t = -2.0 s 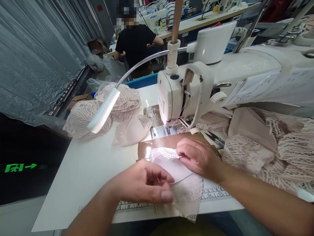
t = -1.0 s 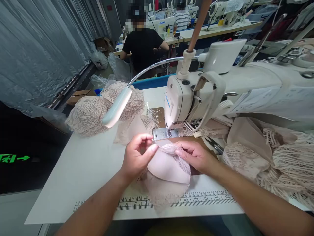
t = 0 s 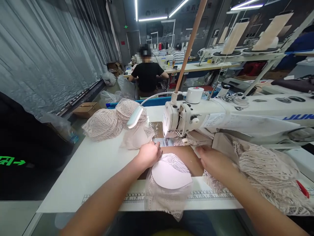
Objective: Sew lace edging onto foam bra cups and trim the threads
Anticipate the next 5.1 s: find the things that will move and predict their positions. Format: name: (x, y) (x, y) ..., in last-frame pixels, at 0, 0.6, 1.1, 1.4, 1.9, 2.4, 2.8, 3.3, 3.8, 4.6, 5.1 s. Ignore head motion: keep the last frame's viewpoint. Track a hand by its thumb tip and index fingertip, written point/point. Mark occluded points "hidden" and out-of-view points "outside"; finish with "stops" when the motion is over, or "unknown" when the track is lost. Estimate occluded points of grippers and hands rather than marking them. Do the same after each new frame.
pale pink foam bra cup with lace: (170, 175) (171, 180) (169, 182) (170, 182) (176, 179) stops
pale pink foam bra cup with lace: (137, 136) (137, 136) (137, 136) (137, 136) (137, 136) (145, 141) (149, 144) (151, 149) (149, 157) (149, 165) (151, 164)
black metal thread snips: (196, 150) (178, 158) (156, 154) (157, 153) (191, 151) (204, 155) stops
left hand: (161, 150)/(159, 146) (152, 167)/(155, 162) (154, 171)/(155, 168) (153, 171)/(155, 169) (141, 156)/(148, 152) (162, 152)/(162, 146) (166, 150)/(167, 143) (168, 155)/(166, 142) (160, 144)/(160, 145) (163, 147)/(164, 146) (163, 148)/(153, 149)
right hand: (206, 157)/(201, 154) (180, 159)/(175, 157) (160, 156)/(160, 158) (159, 154)/(160, 157) (191, 152)/(189, 148) (169, 153)/(164, 152) (175, 154)/(167, 151) (177, 152)/(170, 151) (171, 147)/(172, 154) (167, 151)/(166, 152) (168, 151)/(170, 154)

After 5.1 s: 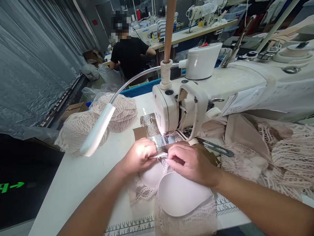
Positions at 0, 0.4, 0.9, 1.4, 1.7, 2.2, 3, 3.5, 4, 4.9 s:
pale pink foam bra cup with lace: (151, 173) (154, 175) (155, 175) (152, 180) (152, 179) (152, 179) (153, 176) (154, 177) stops
black metal thread snips: (216, 147) (216, 147) (216, 147) (216, 147) (216, 147) (216, 147) (216, 147) (206, 155) (192, 165) (160, 154)
left hand: (162, 155)/(148, 159) (157, 153)/(148, 163) (154, 152)/(146, 161) (162, 157)/(161, 157) (160, 157)/(160, 156) (159, 154)/(158, 156) (155, 155)/(154, 155) (155, 157)/(155, 156) (154, 157)/(153, 156) (156, 158)/(157, 157)
right hand: (169, 159)/(172, 161) (172, 160)/(172, 166) (173, 162)/(173, 168) (168, 152)/(168, 157) (169, 152)/(171, 159) (169, 150)/(172, 159) (171, 149)/(172, 155) (214, 149)/(207, 150) (192, 169)/(180, 157) (163, 159)/(158, 146)

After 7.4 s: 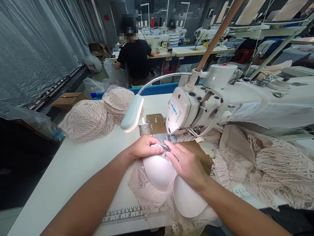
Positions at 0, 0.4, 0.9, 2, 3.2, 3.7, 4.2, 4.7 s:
pale pink foam bra cup with lace: (158, 172) (159, 173) (158, 174) (157, 167) (155, 166) (161, 172) stops
black metal thread snips: (166, 147) (165, 147) (182, 151) (170, 145) (184, 149) (182, 149) (181, 148) (182, 151)
left hand: (164, 151)/(164, 152) (165, 152)/(162, 155) (165, 152)/(162, 154) (160, 137)/(160, 141) (159, 143)/(159, 142) (172, 157)/(169, 160) (173, 154)/(169, 159) (167, 156)/(165, 158)
right hand: (169, 152)/(165, 141) (168, 157)/(163, 144) (171, 153)/(171, 145) (168, 149)/(163, 142) (176, 152)/(174, 154) (175, 152)/(176, 157) (174, 151)/(177, 157) (177, 149)/(180, 157)

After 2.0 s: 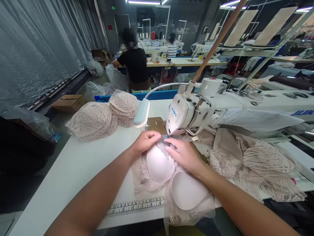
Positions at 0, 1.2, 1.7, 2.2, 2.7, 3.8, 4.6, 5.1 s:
pale pink foam bra cup with lace: (189, 191) (189, 191) (189, 191) (189, 191) (189, 191) (189, 191) (146, 166) (138, 152)
pale pink foam bra cup with lace: (158, 164) (156, 163) (162, 167) (162, 167) (162, 167) (154, 160) hidden (178, 168)
black metal thread snips: (170, 144) (182, 148) (181, 147) (179, 147) (181, 149) (186, 171) (187, 178) (195, 158)
left hand: (161, 136)/(161, 140) (160, 142)/(159, 141) (172, 154)/(169, 157) (172, 152)/(169, 156) (167, 154)/(165, 155) (156, 137)/(152, 139) unknown
right hand: (168, 147)/(164, 141) (175, 151)/(173, 153) (175, 150)/(175, 154) (173, 149)/(176, 155) (176, 148)/(178, 155) (184, 182)/(177, 171) (178, 184)/(181, 192) (186, 158)/(186, 162)

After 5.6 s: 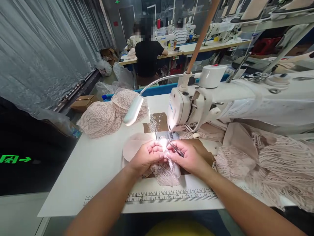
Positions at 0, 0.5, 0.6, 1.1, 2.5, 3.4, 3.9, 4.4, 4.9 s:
pale pink foam bra cup with lace: (165, 164) (167, 163) (168, 163) (167, 162) (165, 161) (163, 157) stops
black metal thread snips: (177, 149) (178, 153) (178, 153) (179, 150) (184, 151) (180, 149) (178, 154) (178, 154) (173, 152)
left hand: (166, 156)/(166, 148) (169, 155)/(165, 152) (169, 156)/(166, 152) (167, 154)/(163, 154) (169, 156)/(171, 160) (169, 157)/(174, 159) (165, 151)/(170, 153) (164, 152)/(171, 152) (166, 152)/(172, 155)
right hand: (167, 154)/(168, 151) (171, 152)/(173, 160) (172, 152)/(173, 160) (173, 150)/(181, 158) (173, 154)/(174, 158) (174, 152)/(173, 149) (177, 155)/(171, 145) stops

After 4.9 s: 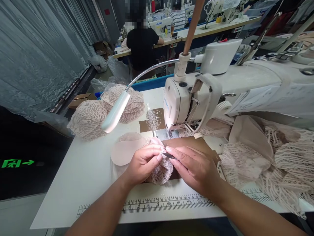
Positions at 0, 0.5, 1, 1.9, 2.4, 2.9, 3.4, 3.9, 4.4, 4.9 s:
black metal thread snips: (170, 156) (169, 155) (169, 155) (169, 156) (177, 157) (178, 159) (178, 159) (180, 159) (179, 152) (179, 152)
left hand: (163, 157)/(170, 160) (161, 156)/(167, 159) (162, 157)/(169, 159) (162, 158)/(170, 158) (164, 160)/(171, 164) (166, 161)/(168, 160) (171, 173)/(162, 163) (167, 161)/(167, 165) (167, 162)/(169, 165) (163, 158)/(165, 161)
right hand: (176, 159)/(167, 148) (177, 158)/(167, 148) (177, 159)/(167, 149) (176, 160)/(168, 151) (176, 157)/(171, 146) (169, 158)/(172, 163) (171, 159)/(170, 162) (173, 157)/(173, 159) (171, 156)/(174, 157) (177, 158)/(170, 143)

